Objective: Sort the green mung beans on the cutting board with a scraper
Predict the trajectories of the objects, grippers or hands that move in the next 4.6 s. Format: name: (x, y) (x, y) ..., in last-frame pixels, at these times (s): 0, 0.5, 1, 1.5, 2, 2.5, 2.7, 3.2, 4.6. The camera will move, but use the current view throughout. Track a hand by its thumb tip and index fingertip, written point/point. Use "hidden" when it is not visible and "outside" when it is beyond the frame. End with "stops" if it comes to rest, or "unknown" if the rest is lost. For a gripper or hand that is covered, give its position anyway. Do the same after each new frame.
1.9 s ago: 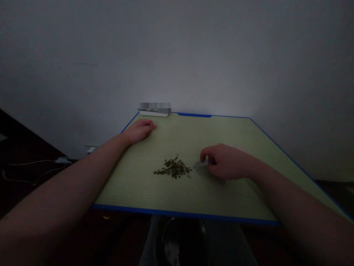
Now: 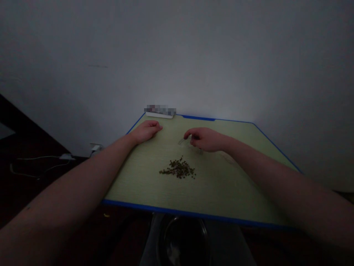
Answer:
clear plastic scraper: (189, 146) (181, 151) (178, 153) (202, 152) (208, 144) (194, 158) (202, 162) (199, 163) hidden
right hand: (192, 143)/(184, 141) (185, 147)/(176, 147) (181, 149)/(171, 149) (206, 150)/(201, 149) (213, 144)/(208, 144) (202, 157)/(194, 162) (212, 162)/(202, 166) (207, 164)/(198, 167) unknown

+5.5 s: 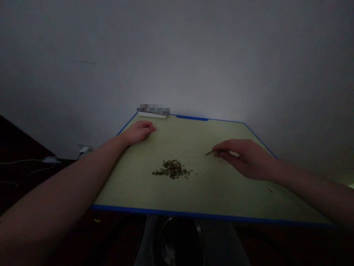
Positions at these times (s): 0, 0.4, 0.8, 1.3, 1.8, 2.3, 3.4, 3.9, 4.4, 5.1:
clear plastic scraper: (218, 151) (198, 163) (196, 173) (200, 164) (197, 173) (193, 173) (190, 207) (184, 178) (176, 200) (169, 189)
right hand: (222, 156)/(212, 154) (203, 162)/(193, 160) (202, 171)/(192, 169) (206, 162)/(197, 160) (201, 168)/(191, 167) (198, 169)/(187, 168) (199, 206)/(187, 206) (189, 176)/(179, 175) (188, 198)/(172, 198) (169, 213)/(161, 196)

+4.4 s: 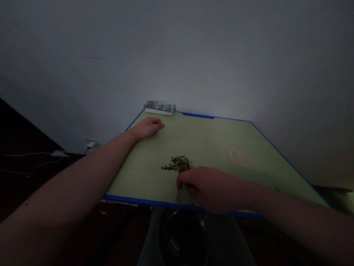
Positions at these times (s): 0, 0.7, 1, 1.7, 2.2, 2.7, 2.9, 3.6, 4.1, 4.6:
clear plastic scraper: (185, 194) (178, 183) (196, 179) (206, 177) (201, 173) (198, 173) (201, 173) (198, 172) (208, 158) (216, 140)
right hand: (196, 193)/(180, 192) (178, 205)/(170, 190) (206, 195)/(193, 185) (217, 186)/(206, 181) (212, 178)/(203, 177) (209, 184)/(199, 180) (211, 181)/(202, 179) (206, 180)/(199, 179) (210, 160)/(210, 163) (220, 152)/(220, 154)

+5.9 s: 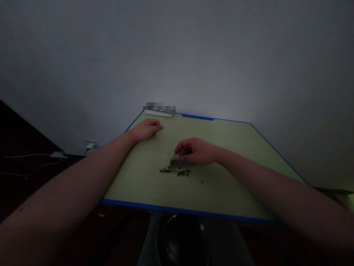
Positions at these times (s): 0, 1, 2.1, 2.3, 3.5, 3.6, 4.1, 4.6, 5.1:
clear plastic scraper: (181, 162) (182, 143) (199, 150) (198, 152) (217, 173) (216, 173) (213, 168) (211, 167) (207, 169)
right hand: (182, 161)/(176, 156) (181, 143)/(176, 138) (203, 149)/(199, 146) (199, 149)/(194, 145) (219, 170)/(214, 167) (218, 170)/(214, 167) (219, 168)/(215, 164) (214, 163)/(208, 159) (211, 166)/(204, 162)

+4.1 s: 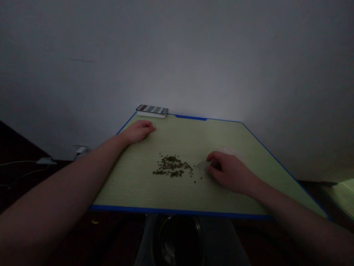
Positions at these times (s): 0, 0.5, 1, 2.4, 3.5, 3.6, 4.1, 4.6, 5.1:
clear plastic scraper: (206, 168) (204, 166) (200, 168) (203, 168) (195, 174) (201, 175) (206, 175) (203, 181) (202, 181)
right hand: (212, 167)/(208, 163) (207, 163)/(201, 159) (203, 166)/(197, 162) (209, 166)/(205, 160) (198, 170)/(189, 167) (202, 171)/(194, 167) (213, 175)/(203, 172) (209, 181)/(200, 177) (210, 181)/(201, 175)

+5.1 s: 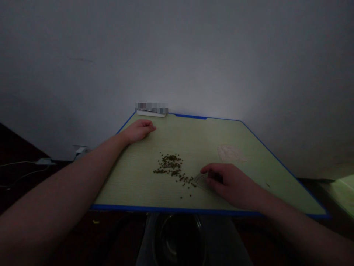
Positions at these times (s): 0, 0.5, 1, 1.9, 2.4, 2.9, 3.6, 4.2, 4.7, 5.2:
clear plastic scraper: (203, 179) (203, 173) (203, 173) (200, 177) (197, 179) (200, 177) (197, 171) (197, 175) (197, 172) (196, 170)
right hand: (210, 179)/(201, 174) (210, 171)/(202, 166) (210, 173)/(201, 168) (207, 176)/(197, 173) (205, 178)/(195, 175) (208, 175)/(199, 171) (205, 170)/(196, 165) (205, 174)/(196, 169) (203, 171)/(196, 167) (204, 167)/(197, 162)

